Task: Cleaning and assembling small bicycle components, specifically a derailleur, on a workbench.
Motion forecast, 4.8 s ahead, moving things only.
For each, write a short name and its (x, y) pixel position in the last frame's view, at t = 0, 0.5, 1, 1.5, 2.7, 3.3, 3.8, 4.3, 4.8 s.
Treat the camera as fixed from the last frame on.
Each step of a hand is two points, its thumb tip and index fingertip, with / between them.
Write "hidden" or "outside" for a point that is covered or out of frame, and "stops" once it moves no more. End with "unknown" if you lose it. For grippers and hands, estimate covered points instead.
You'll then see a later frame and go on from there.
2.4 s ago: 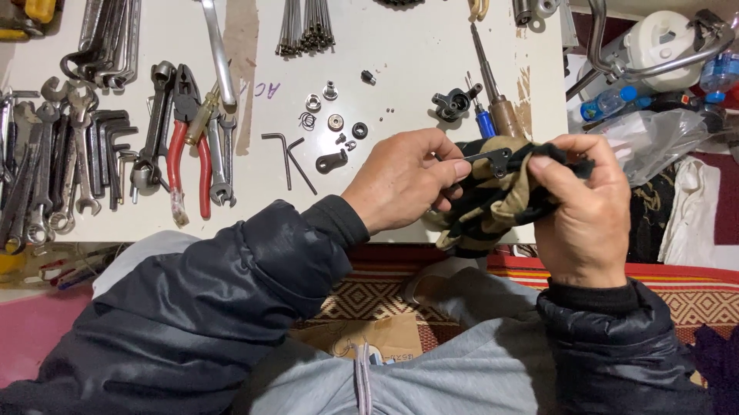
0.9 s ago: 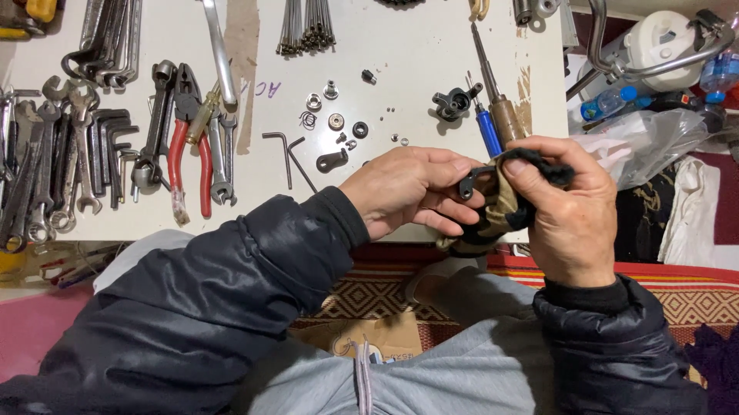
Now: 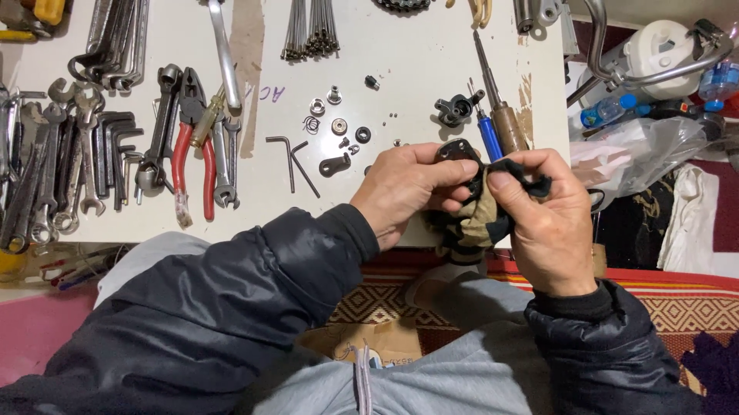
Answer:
black and tan striped cloth: (483, 210) (485, 207) (475, 210) (480, 186) (491, 197) (487, 193) (492, 205) (493, 202) (493, 211)
black metal derailleur plate: (460, 157) (459, 163) (452, 171) (463, 177) hidden (478, 188) (460, 192) (459, 189) (459, 203)
left hand: (474, 167)/(472, 171) (456, 164)/(473, 155) (457, 174)/(458, 177) (466, 186)/(475, 155) (484, 210)/(478, 204) (479, 194)/(466, 191) (484, 207)/(475, 200) (484, 201)/(474, 194) (486, 212)/(469, 208)
right hand: (495, 175)/(505, 166) (509, 166)/(519, 155) (469, 178)/(474, 171) (500, 161)/(492, 141) (501, 172)/(505, 154) (520, 163)/(523, 151) (512, 160)/(515, 152) (522, 157)/(528, 149) (509, 169)/(510, 160)

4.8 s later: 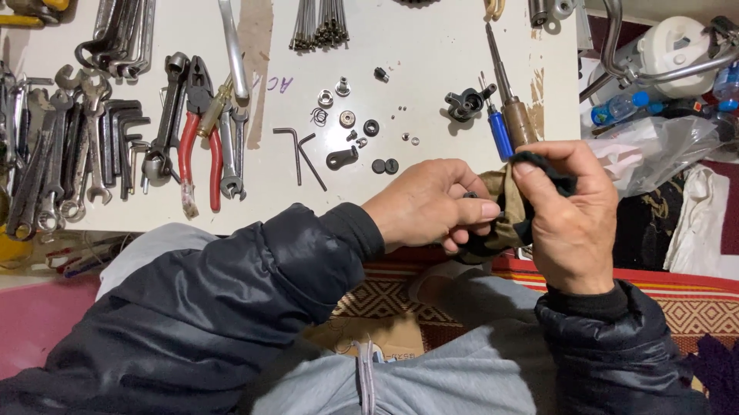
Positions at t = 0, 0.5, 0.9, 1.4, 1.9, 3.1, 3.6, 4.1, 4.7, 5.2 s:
black and tan striped cloth: (506, 207) (516, 218) (550, 192) (581, 177) (573, 183) (568, 182) (579, 180) (600, 173) (610, 175) (568, 194)
black metal derailleur plate: (471, 198) (490, 226) (464, 183) (425, 179) (424, 178) (416, 183) (422, 176) stops
small black bolt fitting: (381, 75) (381, 75) (381, 75) (381, 75) (381, 75) (381, 75) (381, 75) (381, 75) (425, 105) (482, 143)
left hand: (499, 208)/(481, 204) (484, 210)/(468, 222) (445, 163)/(444, 179) (403, 167)/(395, 176) (399, 166)/(386, 166) (394, 171)/(376, 177) (404, 169)/(378, 156) (388, 86)/(391, 73) (369, 72)/(372, 82) (478, 141)/(488, 141)
right hand: (523, 165)/(525, 156) (522, 177)/(526, 176) (639, 137)/(658, 142) (686, 123)/(699, 128) (680, 129)/(696, 134) (645, 122)/(659, 131) (645, 141)/(688, 124) (672, 140)/(708, 127) (676, 138)/(699, 122) (600, 154)/(602, 134)

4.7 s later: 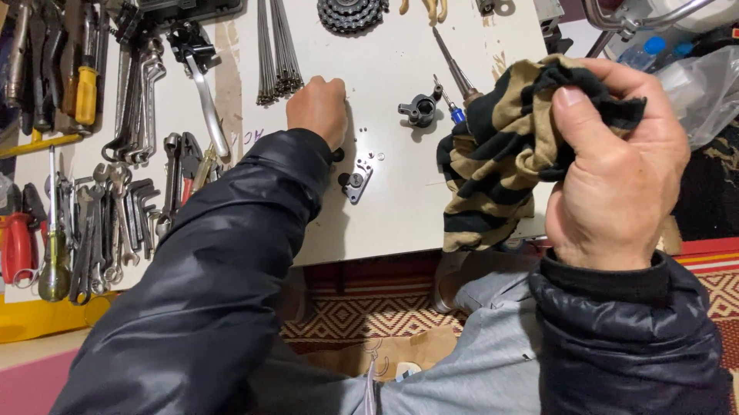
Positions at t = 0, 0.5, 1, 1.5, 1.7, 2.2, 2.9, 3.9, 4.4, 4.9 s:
black and tan striped cloth: (514, 144) (471, 174) (449, 196) (450, 190) (449, 193) (452, 195) (452, 195) (441, 195) (441, 196) (443, 190)
small black bolt fitting: (362, 119) (397, 143) (417, 165) (417, 160) (417, 160) (424, 162) (422, 162) (404, 147) (395, 138) (405, 150)
left hand: (325, 103)/(330, 110) (387, 142)/(405, 139) (412, 167)/(422, 164) (408, 164)/(413, 155) (408, 163)/(413, 158) (412, 163)/(423, 157) (414, 163)/(419, 161) (405, 159)/(409, 143) (394, 148)/(402, 130) (398, 157)/(413, 137)
right hand: (562, 91)/(582, 68) (487, 127)/(484, 107) (426, 154)/(423, 141) (431, 148)/(436, 133) (430, 159)/(432, 137) (439, 163)/(453, 144) (441, 165)/(454, 145) (421, 163)/(432, 143) (431, 156)/(440, 142) (443, 141)/(451, 132)

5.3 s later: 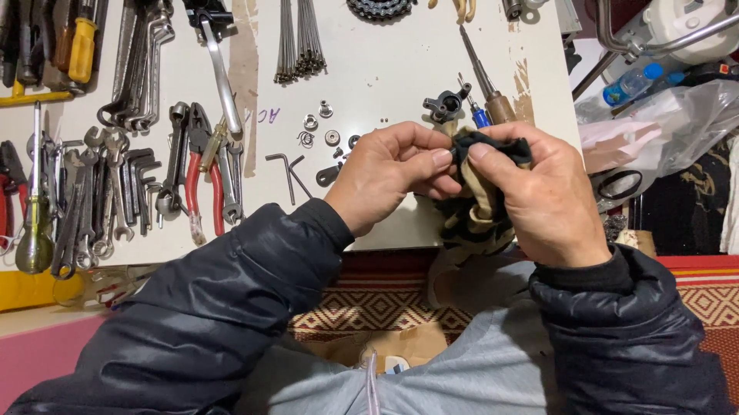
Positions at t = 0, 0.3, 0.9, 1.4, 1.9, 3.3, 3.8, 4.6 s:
black and tan striped cloth: (480, 194) (484, 197) (479, 204) (472, 208) (471, 209) (489, 193) (478, 203) (498, 191)
small black bolt fitting: (454, 153) (451, 161) (459, 165) (455, 169) (452, 183) (455, 169) (457, 173) (406, 118)
left hand: (446, 157)/(451, 150) (442, 158)/(450, 160) (449, 165)/(451, 167) (450, 167)/(446, 172) (444, 175)/(454, 184) (442, 169)/(451, 164) (443, 172)/(462, 168) (398, 118)/(402, 118)
right hand: (473, 147)/(474, 142) (472, 159)/(473, 157) (473, 166)/(478, 163) (470, 169)/(470, 169) (474, 185)/(467, 178) (512, 145)/(521, 142) (491, 154)/(492, 146) (540, 131)/(554, 121)

